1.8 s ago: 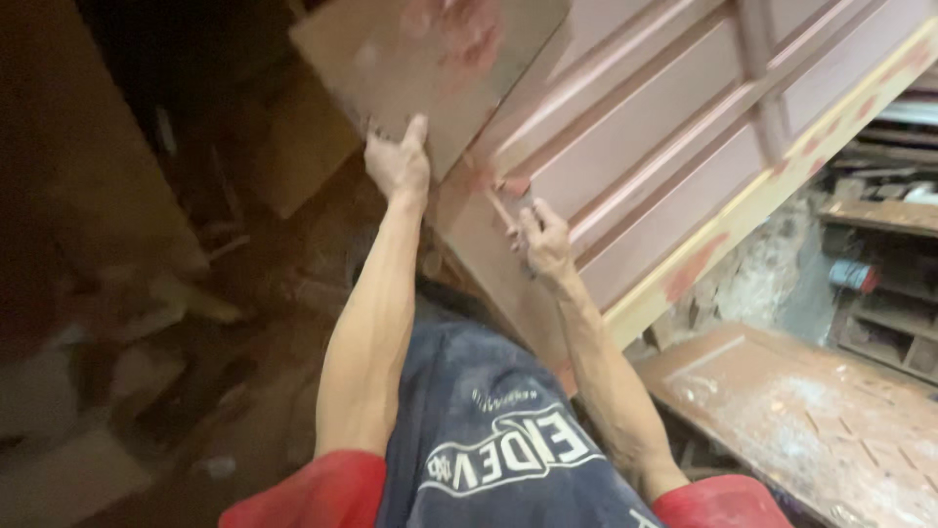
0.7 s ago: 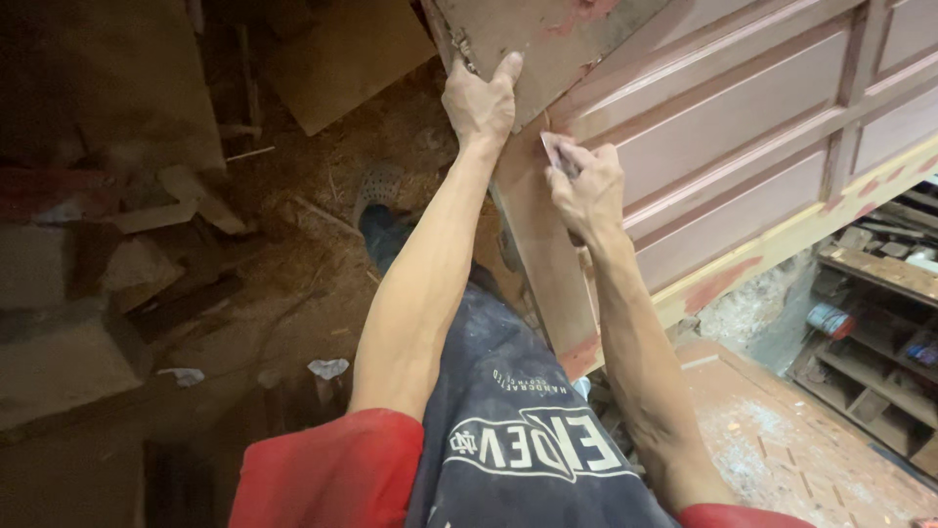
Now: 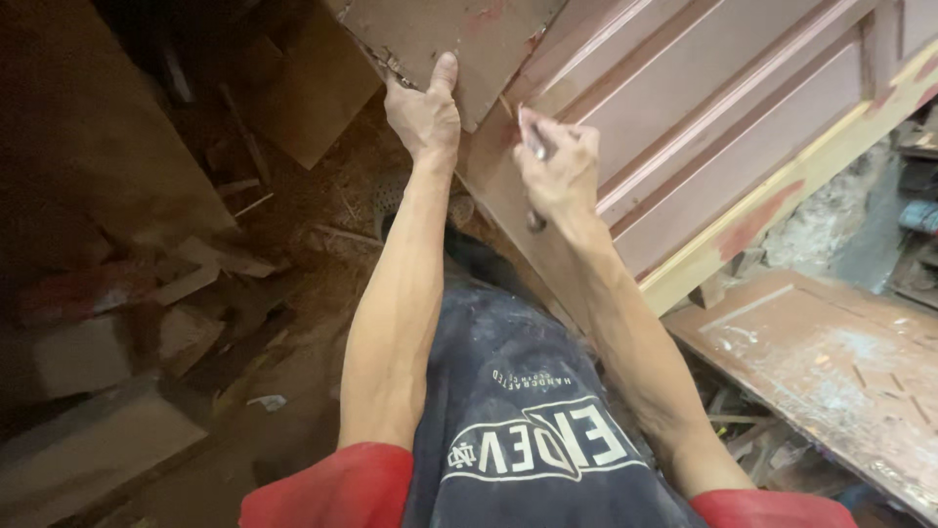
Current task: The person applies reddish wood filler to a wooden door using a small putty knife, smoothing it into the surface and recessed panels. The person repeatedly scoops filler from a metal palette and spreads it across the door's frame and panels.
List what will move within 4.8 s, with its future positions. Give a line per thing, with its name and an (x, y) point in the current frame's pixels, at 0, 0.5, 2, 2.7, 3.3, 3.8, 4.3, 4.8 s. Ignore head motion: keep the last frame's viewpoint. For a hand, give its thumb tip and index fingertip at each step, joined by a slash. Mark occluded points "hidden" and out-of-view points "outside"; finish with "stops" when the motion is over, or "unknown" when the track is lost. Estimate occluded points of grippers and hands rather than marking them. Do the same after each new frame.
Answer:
rectangular palette with red filler: (451, 32) (455, 41) (451, 15) outside outside outside outside (483, 4)
small putty knife: (533, 154) (529, 168) (545, 194) (489, 80) (498, 6) outside (570, 70) (527, 111)
left hand: (449, 58)/(416, 48) (450, 66)/(410, 53) (448, 70)/(413, 59) (434, 54)/(402, 51) (442, 58)/(411, 55) (442, 59)/(406, 48) (442, 51)/(407, 45) (451, 87)/(415, 65)
right hand: (521, 153)/(532, 119) (514, 170)/(517, 145) (544, 197)/(538, 181) (488, 98)/(486, 49) (480, 14)/outside outside (560, 74)/(558, 38) (518, 131)/(526, 85)

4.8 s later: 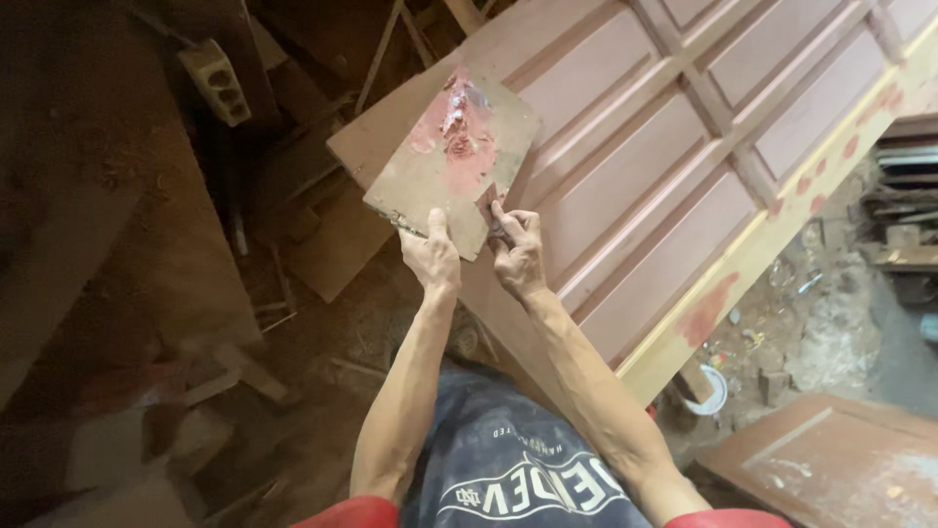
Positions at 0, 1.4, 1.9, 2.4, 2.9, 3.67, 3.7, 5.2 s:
rectangular palette with red filler: (454, 158) (446, 181) (427, 179) (421, 179) (422, 176) (435, 170) (434, 170) (438, 181)
small putty knife: (497, 223) (545, 288) (524, 287) (508, 276) (515, 282) (498, 262) (495, 262) (519, 254)
left hand: (436, 211)/(412, 200) (440, 209)/(414, 206) (434, 188)/(404, 198) (431, 184)/(399, 193) (432, 182)/(402, 191) (426, 183)/(399, 193) (426, 184)/(399, 194) (434, 189)/(409, 197)
right hand: (493, 238)/(493, 205) (540, 283)/(539, 282) (519, 289)/(518, 283) (512, 291)/(506, 267) (519, 295)/(515, 252) (502, 273)/(481, 224) (498, 270)/(474, 221) (522, 253)/(499, 246)

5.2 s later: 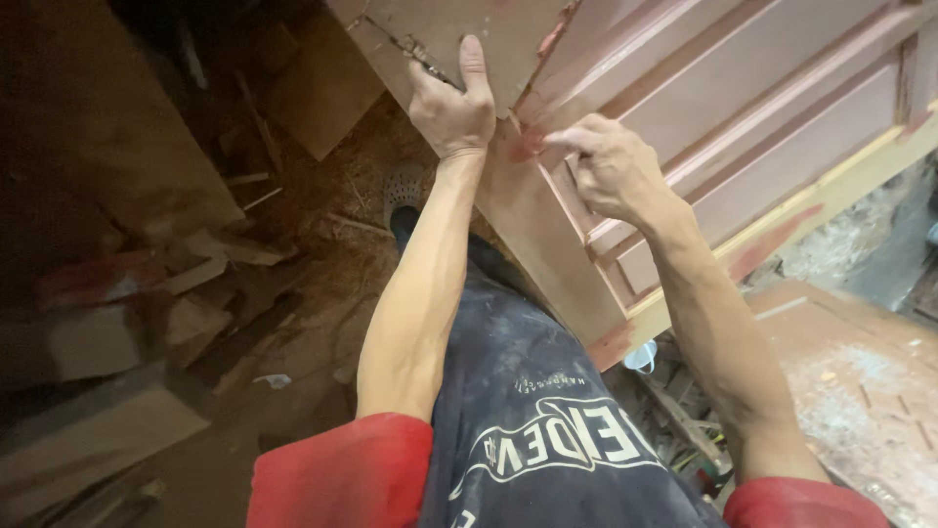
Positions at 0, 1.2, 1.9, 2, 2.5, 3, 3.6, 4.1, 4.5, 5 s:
rectangular palette with red filler: (476, 29) (553, 166) (536, 185) (536, 185) (460, 132) (372, 127) (381, 122) (384, 125) (324, 216) (408, 190)
small putty knife: (572, 158) (670, 239) (621, 171) (624, 165) (628, 161) (555, 150) (562, 139) (563, 172) (606, 223) (569, 194)
left hand: (470, 43)/(430, 49) (482, 219)/(466, 187) (476, 232)/(462, 214) (478, 232)/(463, 212) (387, 217)/(371, 198) (332, 235)/(303, 214) (340, 228)/(311, 208) (354, 232)/(325, 211) (284, 314)/(260, 289) (373, 266)/(360, 247)
right hand: (577, 158)/(547, 143) (668, 245)/(660, 239) (632, 181)/(619, 150) (632, 177)/(621, 150) (629, 167)/(623, 150) (555, 173)/(555, 131) (553, 155)/(564, 118) (543, 163)/(540, 154) (598, 215)/(584, 189) (571, 201)/(555, 170)

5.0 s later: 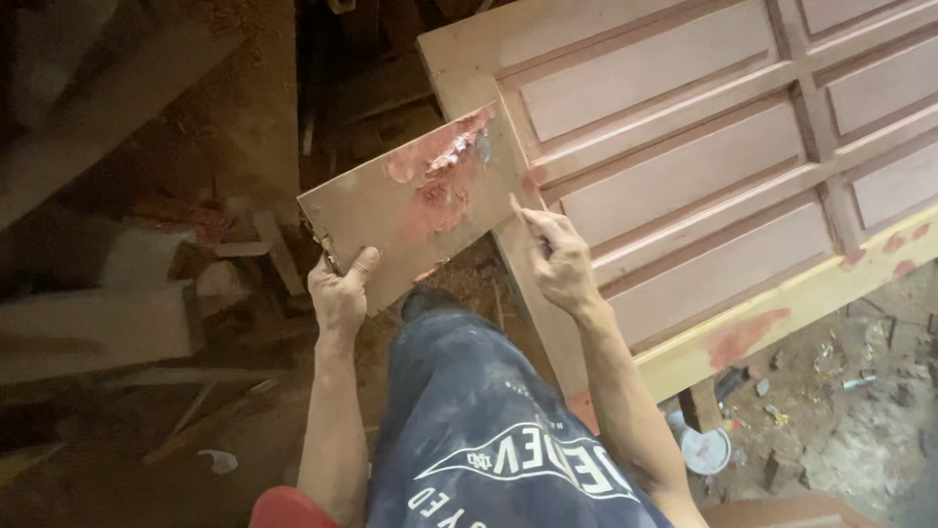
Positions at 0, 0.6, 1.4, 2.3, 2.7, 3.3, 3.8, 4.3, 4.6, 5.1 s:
rectangular palette with red filler: (415, 202) (424, 176) (279, 164) (257, 187) (260, 185) (269, 177) (235, 160) (237, 158) (233, 160) (235, 142)
small putty knife: (535, 235) (503, 171) (502, 131) (427, 138) (458, 121) (447, 106) (446, 139) (429, 113) (445, 120) (478, 80)
left hand: (370, 252)/(365, 238) (395, 222)/(391, 207) (252, 248)/(232, 238) (240, 240)/(232, 233) (244, 238)/(233, 230) (252, 233)/(244, 227) (225, 230)/(212, 222) (230, 230)/(216, 221) (228, 232)/(212, 222) (226, 223)/(212, 212)
right hand: (536, 241)/(526, 212) (519, 194)/(502, 161) (515, 153)/(496, 113) (434, 153)/(424, 134) (468, 145)/(457, 117) (459, 130)/(448, 99) (443, 132)/(442, 122) (447, 126)/(439, 111) (455, 134)/(448, 118) (480, 102)/(472, 73)

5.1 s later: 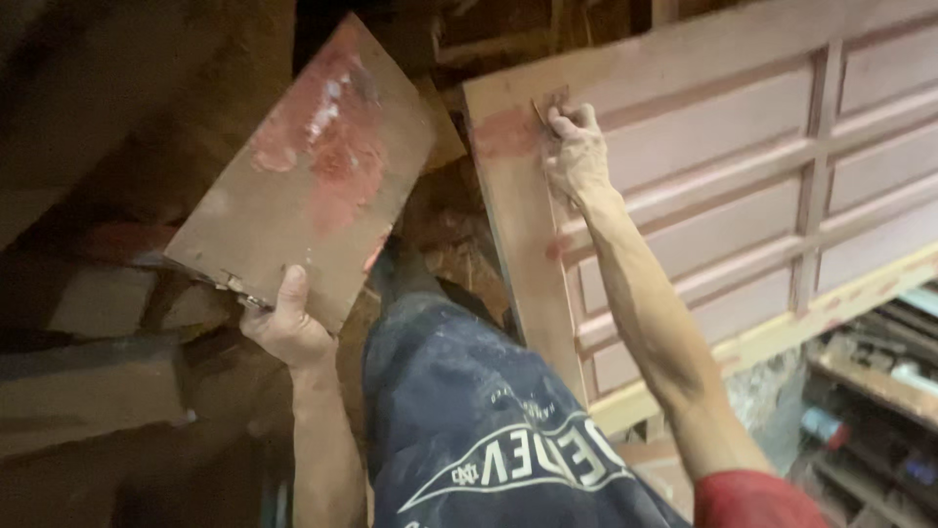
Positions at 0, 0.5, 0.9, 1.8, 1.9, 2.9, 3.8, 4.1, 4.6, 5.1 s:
rectangular palette with red filler: (305, 179) (308, 158) (310, 172) (313, 187) (316, 192) (354, 126) (589, 220) (590, 230) (607, 252) (606, 265)
small putty knife: (554, 120) (521, 134) (504, 129) (536, 176) (553, 178) (507, 230) (619, 379) (613, 357) (605, 366) (569, 399)
left hand: (297, 274)/(275, 257) (289, 262)/(267, 239) (297, 266)/(279, 247) (306, 268)/(283, 252) (307, 270)/(281, 251) (312, 216)/(303, 184) (532, 260)/(527, 240) (538, 266)/(530, 248) (561, 275)/(556, 257) (566, 280)/(560, 263)
right hand: (552, 143)/(548, 112) (519, 112)/(514, 118) (514, 168)/(503, 129) (541, 186)/(533, 163) (545, 174)/(541, 159) (500, 232)/(494, 221) (614, 378)/(626, 369) (605, 373)/(616, 355) (598, 377)/(600, 369) (558, 410)/(569, 396)

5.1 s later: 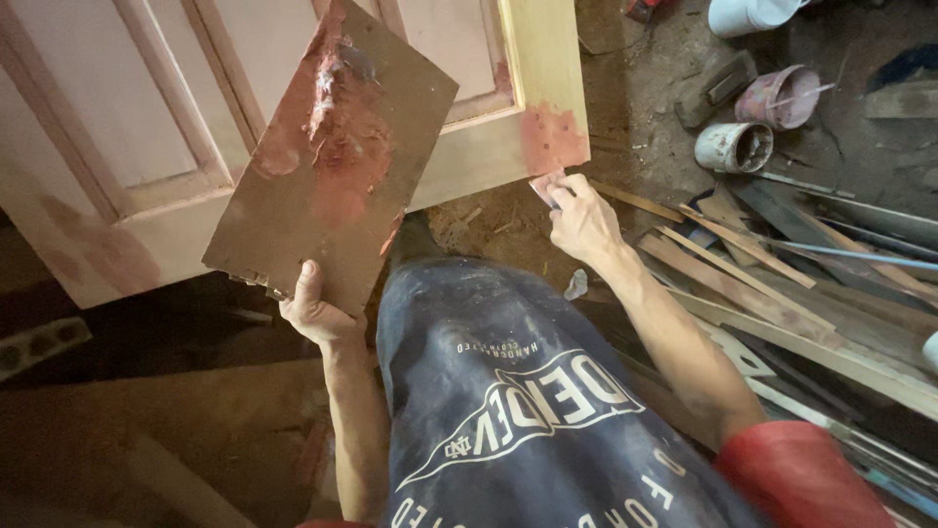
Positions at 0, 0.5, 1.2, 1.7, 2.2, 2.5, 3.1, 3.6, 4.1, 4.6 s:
rectangular palette with red filler: (334, 158) (348, 186) (362, 166) (396, 186) (671, 103) (837, 8) outside outside outside outside
small putty knife: (554, 194) (567, 189) (502, 224) (558, 274) (745, 235) (799, 179) outside outside outside outside
left hand: (309, 266)/(304, 243) (314, 273)/(302, 248) (310, 236)/(303, 218) (332, 242)/(334, 225) (578, 137)/(574, 119) (722, 73)/(713, 60) outside outside outside outside
right hand: (555, 217)/(550, 193) (556, 190)/(565, 172) (493, 233)/(492, 225) (554, 261)/(550, 246) (743, 215)/(737, 204) (805, 154)/(789, 147) outside outside outside outside

